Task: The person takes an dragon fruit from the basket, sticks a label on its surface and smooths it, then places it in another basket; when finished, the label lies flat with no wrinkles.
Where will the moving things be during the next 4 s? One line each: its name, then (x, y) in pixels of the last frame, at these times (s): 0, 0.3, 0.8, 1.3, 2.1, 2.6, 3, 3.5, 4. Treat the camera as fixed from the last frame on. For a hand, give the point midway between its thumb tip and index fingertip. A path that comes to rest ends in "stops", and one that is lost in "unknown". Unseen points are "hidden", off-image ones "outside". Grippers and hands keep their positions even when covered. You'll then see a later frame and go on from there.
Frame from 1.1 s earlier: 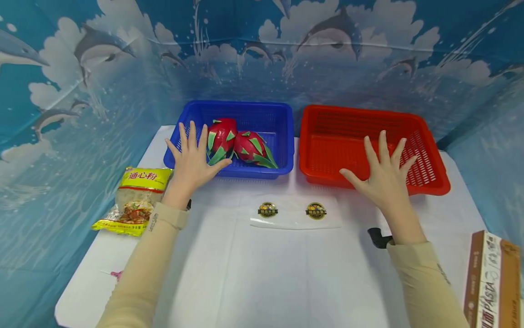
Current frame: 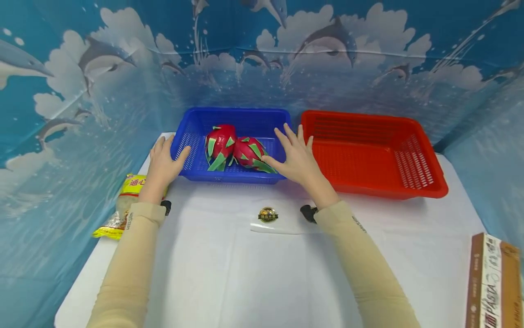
pink dragon fruit with green scales: (249, 153) (249, 153) (248, 151) (248, 152) (250, 151) (250, 134) (252, 147) (276, 211) (289, 256)
left hand: (188, 141) (182, 145) (177, 151) stops
right hand: (277, 143) (260, 142) (254, 145) (257, 146) (263, 146) (264, 129) (268, 143) (294, 209) (308, 254)

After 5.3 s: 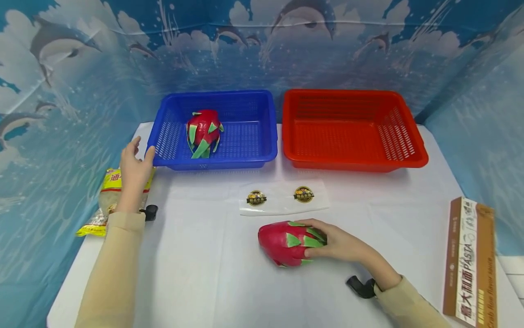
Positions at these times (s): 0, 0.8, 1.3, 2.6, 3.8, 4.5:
gold and black label sticker: (304, 194) (304, 194) (304, 194) (304, 194) (292, 206) (271, 237)
left hand: (153, 141) (267, 233) (278, 241) (279, 238) stops
right hand: (306, 239) (303, 238) (300, 238) (310, 192) (305, 202) (281, 232)

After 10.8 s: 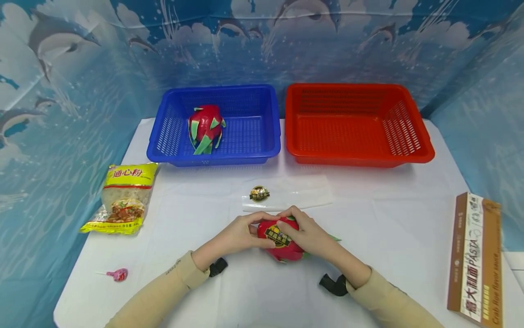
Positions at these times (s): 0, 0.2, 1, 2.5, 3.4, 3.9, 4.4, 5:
pink dragon fruit with green scales: (283, 239) (283, 239) (285, 239) (287, 239) (288, 239) (290, 228) (308, 145) (325, 117)
gold and black label sticker: (278, 236) (278, 235) (277, 234) (277, 235) (277, 234) (278, 223) (292, 146) (325, 118)
left hand: (286, 233) (286, 232) (288, 230) (289, 231) (289, 230) (290, 218) (303, 142) (330, 114)
right hand: (285, 223) (286, 221) (291, 219) (436, 128) unknown

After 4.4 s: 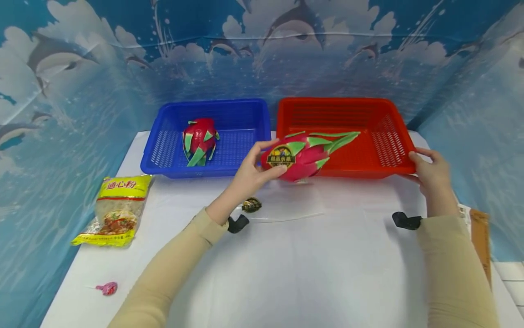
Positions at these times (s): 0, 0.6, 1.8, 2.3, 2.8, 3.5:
pink dragon fruit with green scales: (296, 157) (314, 129) (314, 144) stops
gold and black label sticker: (281, 158) (314, 130) (316, 144) stops
left hand: (291, 154) (318, 127) (316, 143) (320, 146) (305, 120) (172, 122)

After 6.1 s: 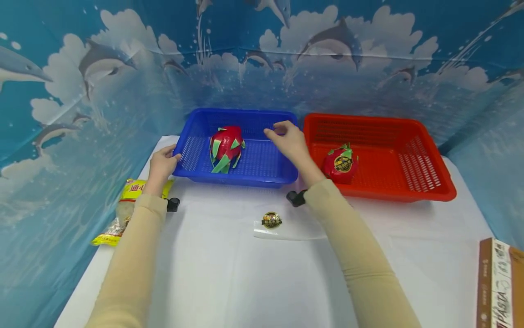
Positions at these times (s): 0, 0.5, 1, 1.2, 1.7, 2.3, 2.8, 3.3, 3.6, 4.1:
pink dragon fruit with green scales: (227, 147) (226, 147) (227, 146) (227, 145) (229, 146) (229, 145) (234, 129) (264, 165) (285, 227) (295, 265)
right hand: (280, 128) (243, 128) (239, 136) (239, 141) (242, 143) (241, 143) (248, 127) (286, 160) (304, 215) (309, 251)

